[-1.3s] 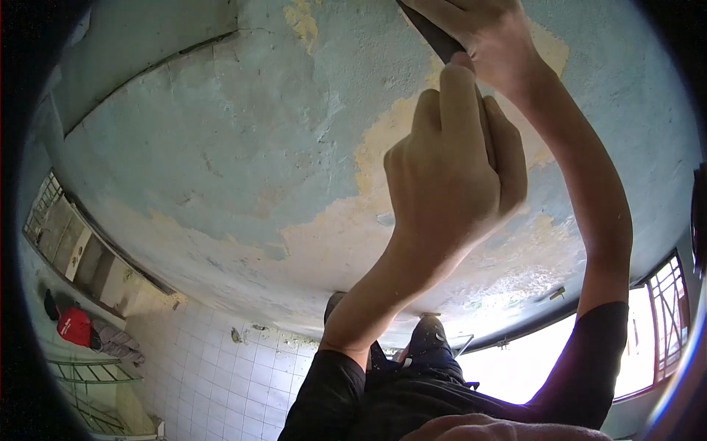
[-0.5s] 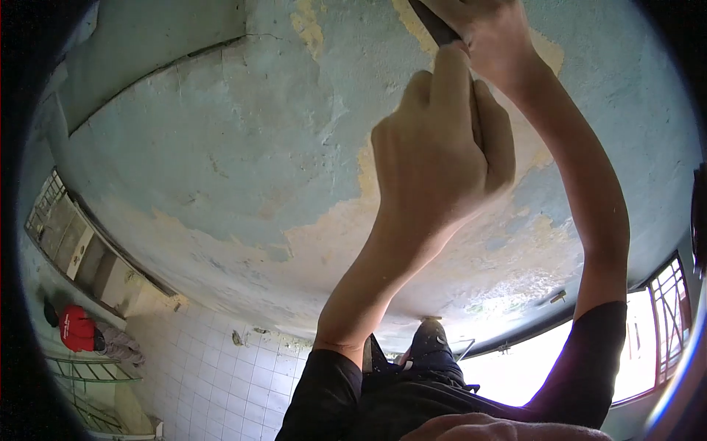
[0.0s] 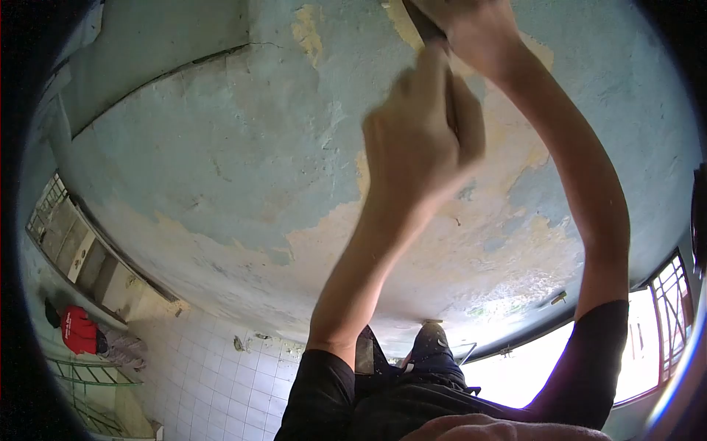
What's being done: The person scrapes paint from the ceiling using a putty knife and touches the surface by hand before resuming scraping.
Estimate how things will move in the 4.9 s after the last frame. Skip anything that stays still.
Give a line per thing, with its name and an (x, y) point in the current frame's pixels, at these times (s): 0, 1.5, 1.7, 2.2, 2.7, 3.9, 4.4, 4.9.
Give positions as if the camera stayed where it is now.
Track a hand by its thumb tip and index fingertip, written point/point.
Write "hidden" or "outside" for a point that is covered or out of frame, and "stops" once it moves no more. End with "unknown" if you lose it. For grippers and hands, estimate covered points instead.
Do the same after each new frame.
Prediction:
metal putty knife: (434, 35) (425, 46) (422, 55) (406, 26) (404, 20) outside (406, 26) (420, 32)
left hand: (450, 72)/(445, 71) (446, 88)/(442, 84) (444, 91)/(439, 87) (428, 68)/(424, 61) (425, 74)/(422, 61) (415, 35)/(407, 26) (419, 62)/(417, 54) (436, 73)/(432, 77)
right hand: (422, 8)/outside (411, 19)/outside (402, 22)/outside (397, 16)/outside (393, 7)/outside outside (404, 11)/outside (415, 11)/outside

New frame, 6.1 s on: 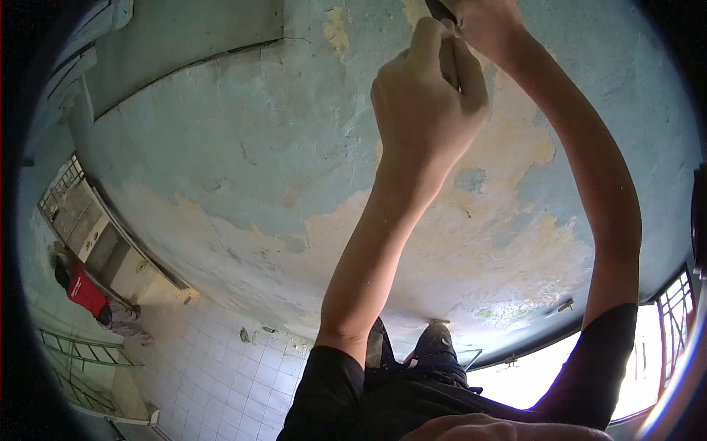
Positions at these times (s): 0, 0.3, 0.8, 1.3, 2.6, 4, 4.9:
metal putty knife: (444, 15) (438, 8) (434, 18) (428, 185) (435, 247) (447, 296) (477, 286)
left hand: (457, 50)/(453, 45) (452, 36)/(449, 37) (459, 53)/(453, 56) (441, 215)/(426, 198) (431, 274)/(425, 286) (435, 320)/(431, 332) (458, 314)/(458, 313)
right hand: (440, 5)/outside (434, 0)/outside (429, 11)/(431, 1) (428, 156)/(420, 138) (467, 229)/(460, 208) (451, 294)/(451, 285) (490, 271)/(483, 272)

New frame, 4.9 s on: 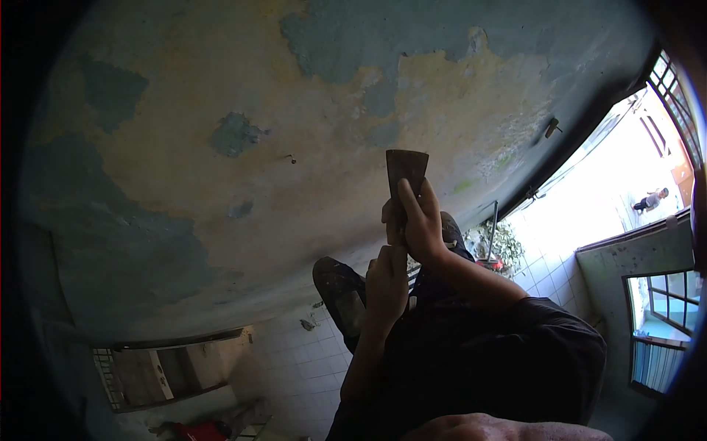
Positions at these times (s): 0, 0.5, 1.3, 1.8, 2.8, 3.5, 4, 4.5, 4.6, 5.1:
metal putty knife: (402, 207) (406, 202) (405, 199) (405, 195) (406, 200) (403, 195) (404, 198) (401, 191) (406, 164) (402, 201)
left hand: (401, 254)/(403, 248) (410, 244)/(409, 244) (408, 241)/(406, 233) (404, 229)/(404, 229) (408, 238)/(410, 236) (405, 231)/(405, 230) (408, 232)/(409, 233) (402, 225)/(403, 228) (404, 202)/(404, 209) (407, 238)/(409, 241)
right hand: (403, 182)/(397, 186) (408, 172)/(402, 178) (410, 168)/(404, 174) (406, 164)/(401, 172) (405, 170)/(400, 176) (405, 165)/(400, 172) (405, 166)/(399, 174) (401, 159)/(396, 170) (410, 123)/(402, 136) (405, 170)/(398, 180)

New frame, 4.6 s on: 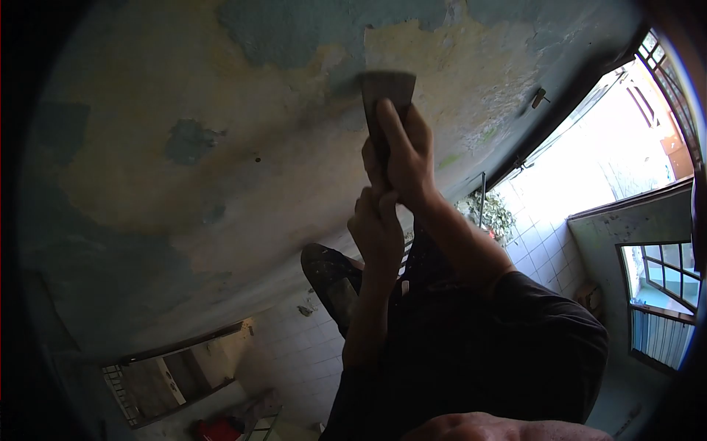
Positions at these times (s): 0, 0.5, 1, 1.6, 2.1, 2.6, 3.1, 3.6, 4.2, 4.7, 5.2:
metal putty knife: (384, 148) (384, 186) (383, 184) (387, 132) (389, 180) (389, 175) (398, 142) (389, 178) stops
left hand: (386, 188)/(386, 195) (393, 224)/(395, 227) (391, 217)/(393, 220) (393, 179)/(391, 189) (397, 216)/(399, 220) (394, 210)/(392, 205) (404, 182)/(404, 194) (399, 215)/(400, 217) (391, 204)/(392, 210) (395, 211)/(396, 213) (391, 211)/(393, 213)
right hand: (385, 104)/(378, 118) (384, 153)/(378, 164) (383, 149)/(377, 160) (389, 85)/(383, 106) (389, 146)/(384, 157) (389, 142)/(384, 152) (401, 102)/(392, 114) (389, 146)/(382, 157) (384, 139)/(380, 151) (387, 145)/(382, 157) (384, 146)/(378, 155)

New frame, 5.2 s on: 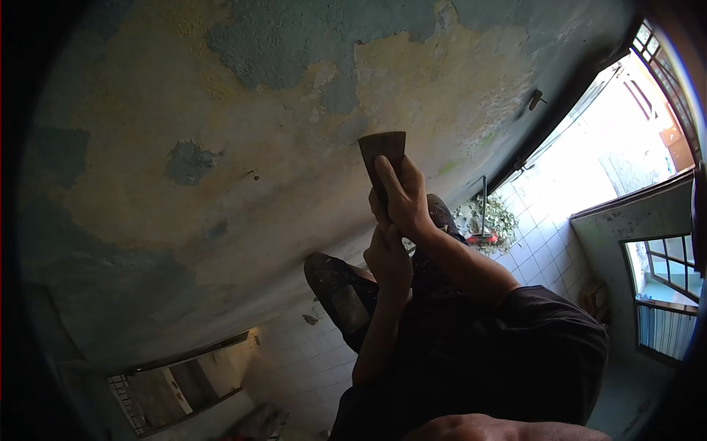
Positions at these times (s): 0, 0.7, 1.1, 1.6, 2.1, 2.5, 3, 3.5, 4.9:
metal putty knife: (383, 190) (382, 193) (380, 162) (385, 186) (388, 155) (366, 174) (358, 175) (350, 175) (387, 169)
left hand: (390, 222)/(393, 223) (390, 225)/(392, 227) (385, 200)/(386, 208) (394, 220)/(396, 218) (401, 198)/(399, 206) (380, 214)/(383, 216) (374, 212)/(377, 211) (361, 211)/(370, 212) (401, 211)/(404, 218)
right hand: (380, 159)/(375, 167) (378, 161)/(374, 172) (379, 120)/(371, 136) (383, 153)/(378, 167) (392, 110)/(389, 133) (361, 140)/(356, 153) (350, 142)/(346, 155) (339, 131)/(338, 148) (388, 127)/(382, 145)

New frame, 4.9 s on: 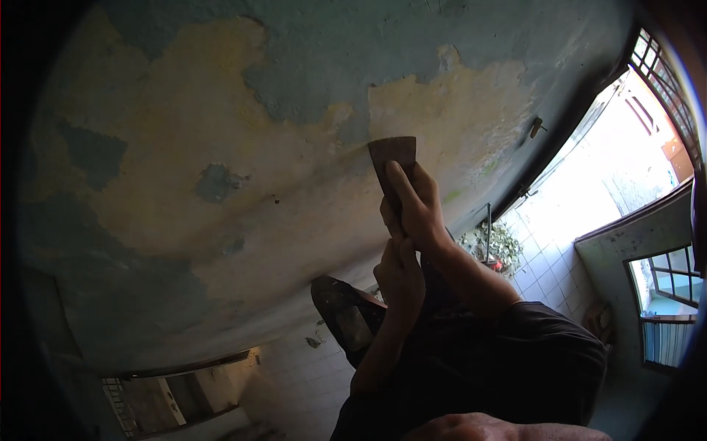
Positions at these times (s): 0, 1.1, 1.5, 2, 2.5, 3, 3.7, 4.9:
metal putty knife: (393, 198) (392, 178) (389, 173) (390, 194) (387, 198) (372, 205) (361, 202) (373, 208)
left hand: (405, 237)/(408, 243) (401, 219)/(405, 228) (396, 218)/(401, 226) (402, 233)/(406, 235) (404, 233)/(408, 235) (386, 243)/(400, 246) (372, 237)/(384, 240) (388, 239)/(397, 242)
right hand: (395, 160)/(389, 176) (394, 138)/(385, 155) (390, 137)/(381, 150) (387, 160)/(381, 174) (380, 157)/(377, 172) (366, 173)/(365, 186) (352, 170)/(350, 181) (363, 173)/(359, 186)

